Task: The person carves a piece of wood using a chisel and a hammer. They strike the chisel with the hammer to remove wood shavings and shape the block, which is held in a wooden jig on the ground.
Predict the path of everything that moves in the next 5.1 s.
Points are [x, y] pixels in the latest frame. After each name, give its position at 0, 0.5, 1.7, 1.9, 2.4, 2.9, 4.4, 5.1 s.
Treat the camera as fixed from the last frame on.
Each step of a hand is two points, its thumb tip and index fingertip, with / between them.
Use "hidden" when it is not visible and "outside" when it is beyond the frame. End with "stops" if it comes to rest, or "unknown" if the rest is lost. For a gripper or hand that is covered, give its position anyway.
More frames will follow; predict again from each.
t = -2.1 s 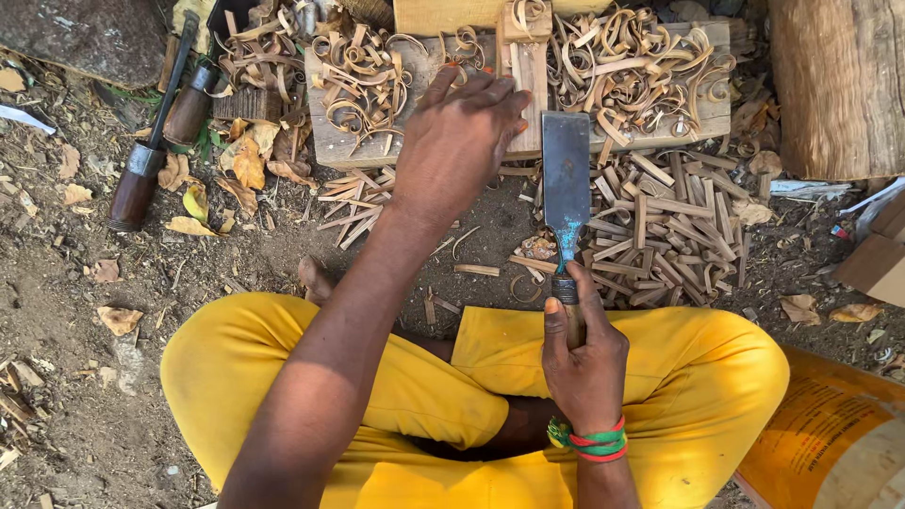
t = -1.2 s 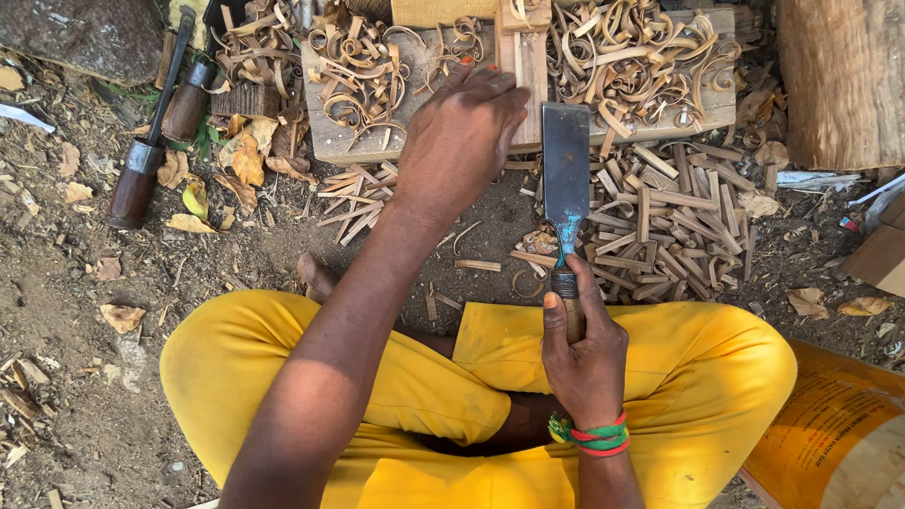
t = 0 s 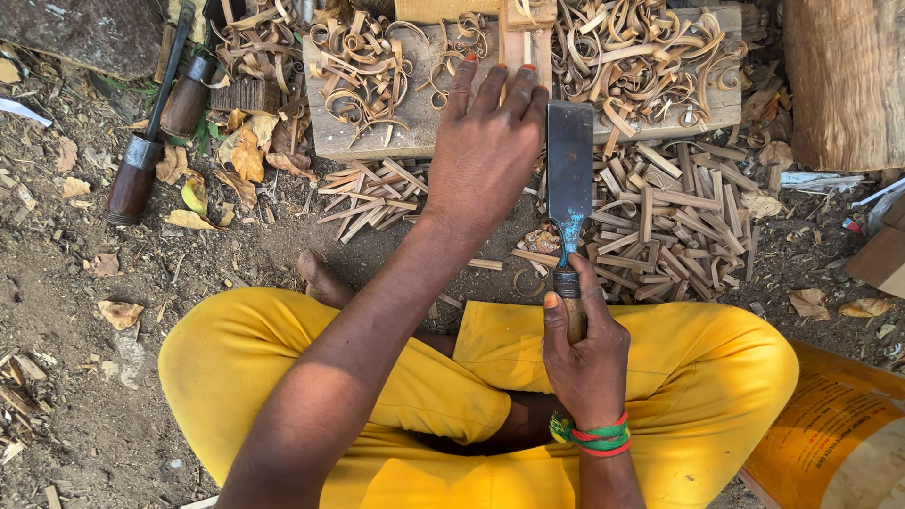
wide flat chisel with wooden handle: [570, 222] [570, 230] [576, 173] [624, 219] [572, 232] [571, 231] [571, 238] [558, 228]
left hand: [503, 130]/[529, 92] [487, 112]/[523, 73] [493, 103]/[526, 46] [518, 109]/[552, 72] [512, 116]/[526, 98] [502, 110]/[539, 83] [510, 111]/[527, 77] [499, 122]/[529, 73]
right hand: [548, 295]/[572, 256] [551, 307]/[578, 266] [553, 253]/[577, 204] [576, 283]/[606, 241] [557, 304]/[583, 268] [550, 302]/[576, 264] [551, 312]/[579, 273] [548, 306]/[570, 259]

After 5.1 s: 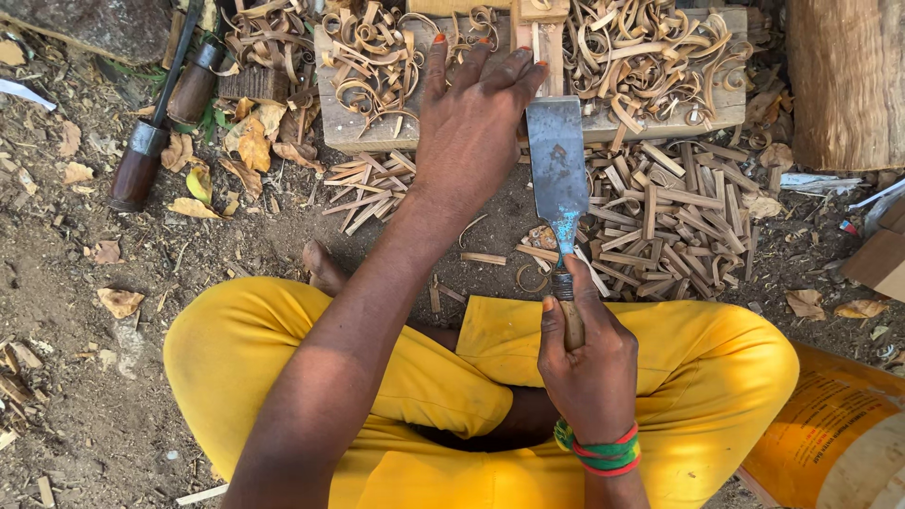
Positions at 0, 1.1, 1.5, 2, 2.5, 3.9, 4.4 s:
wide flat chisel with wooden handle: [563, 223] [560, 230] [562, 228] [561, 224] [548, 177] [581, 228] [578, 224]
left hand: [505, 118]/[537, 70] [504, 119]/[536, 71] [505, 116]/[538, 71] [506, 111]/[539, 67] [537, 136]/[547, 90] [508, 111]/[550, 89] [566, 192]/[572, 152]
right hand: [551, 301]/[574, 255] [551, 305]/[571, 260] [552, 307]/[572, 262] [549, 311]/[567, 260] [535, 262]/[553, 208] [577, 309]/[594, 266] [564, 293]/[584, 242]

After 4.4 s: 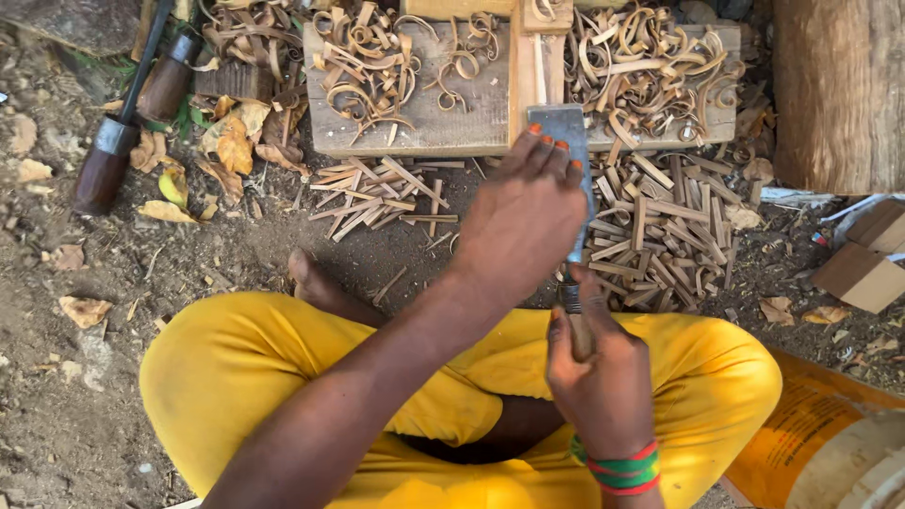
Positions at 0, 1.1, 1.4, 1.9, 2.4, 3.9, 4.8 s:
wide flat chisel with wooden handle: [570, 233] [578, 230] [572, 222] [575, 220] [763, 254] [750, 260] [550, 284]
small pale wooden strip: [540, 69] [534, 42] [512, 97] [432, 179] hidden hidden hidden
small tan wooden strip: hidden hidden hidden hidden hidden [650, 195] [531, 137]
left hand: [558, 201]/[565, 160] [514, 70]/[526, 44] [511, 126]/[491, 42] [414, 206]/[440, 157] [381, 176]/[398, 152] [637, 204]/[651, 190] [535, 128]/[534, 46]
right hand: [555, 302]/[575, 252] [558, 299]/[580, 265] [552, 285]/[575, 252] [568, 294]/[585, 253] [696, 318]/[743, 285] [688, 311]/[732, 284] [552, 339]/[572, 293]

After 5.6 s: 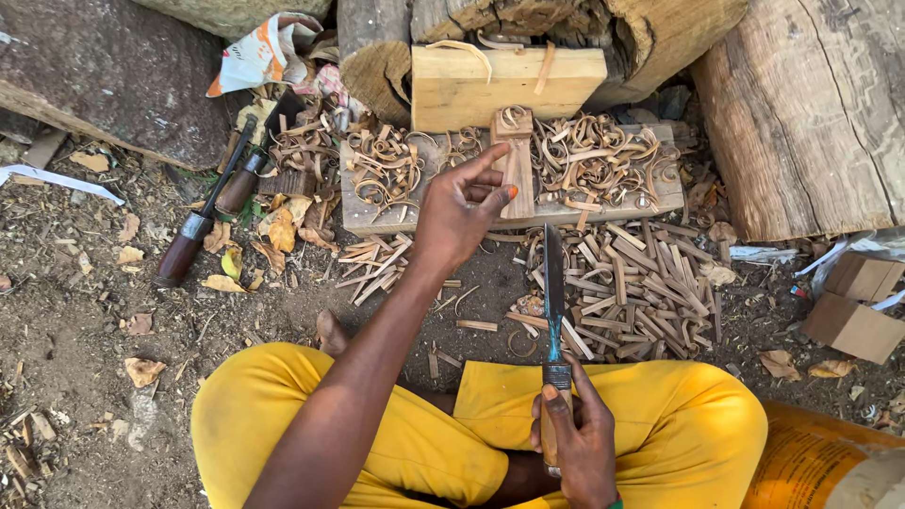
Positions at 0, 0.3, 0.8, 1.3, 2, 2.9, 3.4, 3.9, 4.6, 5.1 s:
wide flat chisel with wooden handle: [554, 339] [554, 342] [552, 344] [553, 343] [555, 340] [543, 301] [538, 301] [542, 298] [546, 295] [532, 235]
small tan wooden strip: [506, 173] [511, 173] [509, 168] [510, 162] [512, 155] [517, 156] [517, 156] [517, 156] [519, 164] [519, 164]
left hand: [510, 196]/[510, 145] [512, 186]/[509, 155] [507, 179]/[503, 164] [504, 214]/[510, 180] [492, 203]/[515, 167] [485, 207]/[521, 172] [485, 208]/[520, 172] [485, 212]/[519, 174] [543, 294]/[547, 252] [528, 227]/[537, 190]
right hand: [546, 388]/[556, 354] [548, 390]/[561, 355] [546, 391]/[559, 358] [548, 389]/[556, 358] [549, 387]/[557, 356] [539, 371]/[561, 326] [531, 371]/[553, 325] [541, 365]/[554, 327] [546, 365]/[562, 326] [520, 307]/[536, 264]

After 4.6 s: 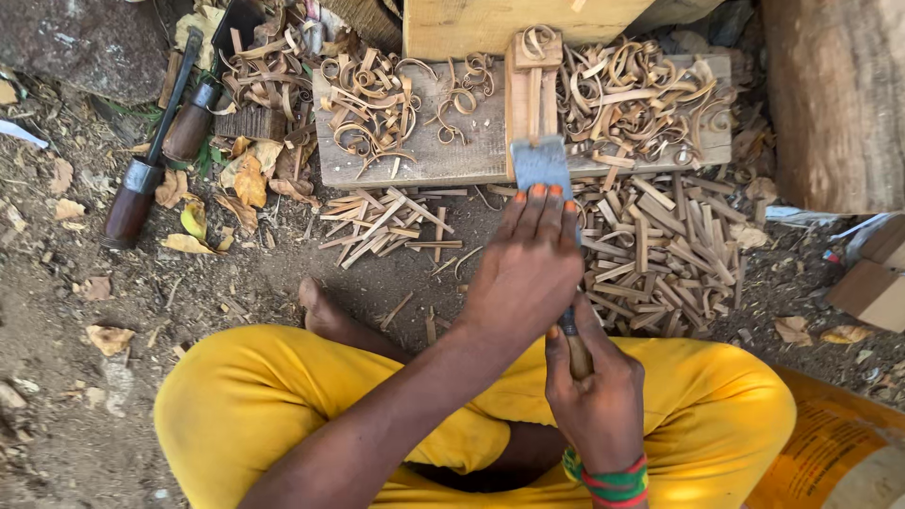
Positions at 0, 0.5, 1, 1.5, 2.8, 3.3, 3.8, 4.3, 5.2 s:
wide flat chisel with wooden handle: [557, 259] [546, 190] [616, 220] [602, 254] [565, 270] [565, 270] [553, 265] [555, 265] [529, 178]
left hand: [553, 257]/[560, 209] [540, 178]/[553, 132] [496, 151]/[518, 115] [506, 152]/[532, 124] [486, 147]/[529, 115] [491, 154]/[532, 116] [490, 157]/[530, 115] [494, 166]/[534, 114] [516, 160]/[520, 131]
right hand: [553, 335]/[573, 293] [529, 275]/[550, 226] [581, 286]/[602, 239] [581, 324]/[604, 287] [552, 343]/[577, 300] [550, 343]/[575, 300] [542, 341]/[567, 297] [544, 344]/[563, 294] [515, 248]/[539, 199]

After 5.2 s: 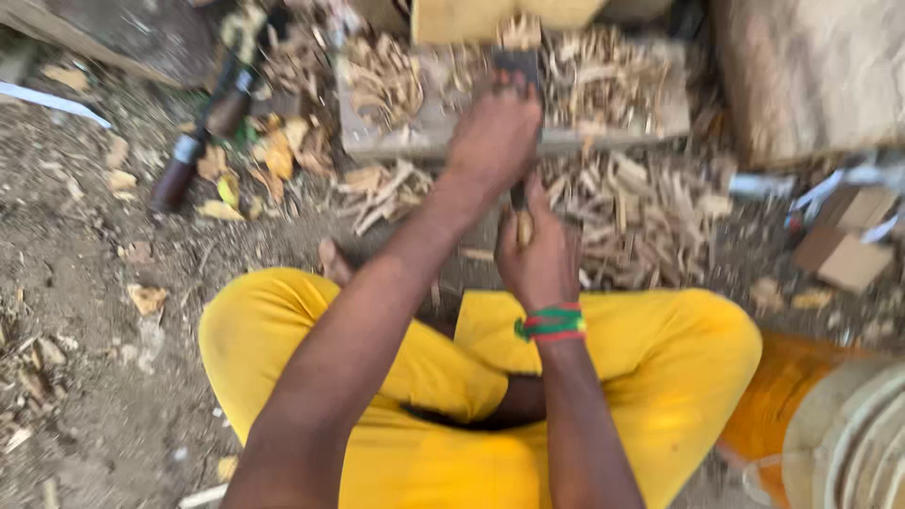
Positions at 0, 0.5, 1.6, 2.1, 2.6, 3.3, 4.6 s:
wide flat chisel with wooden handle: [520, 153] [614, 190] [568, 223] [540, 229] [537, 229] [536, 227] [547, 166]
left hand: [509, 141]/[512, 118] [503, 130]/[527, 111] [487, 134]/[517, 110] [493, 140]/[519, 106] [505, 151]/[520, 107] [505, 154]/[519, 111] [500, 180]/[519, 135]
right hand: [509, 210]/[529, 165] [578, 243]/[592, 214] [555, 290]/[575, 256] [535, 296]/[554, 258] [531, 295]/[551, 257] [532, 297]/[547, 257] [543, 228]/[555, 195]

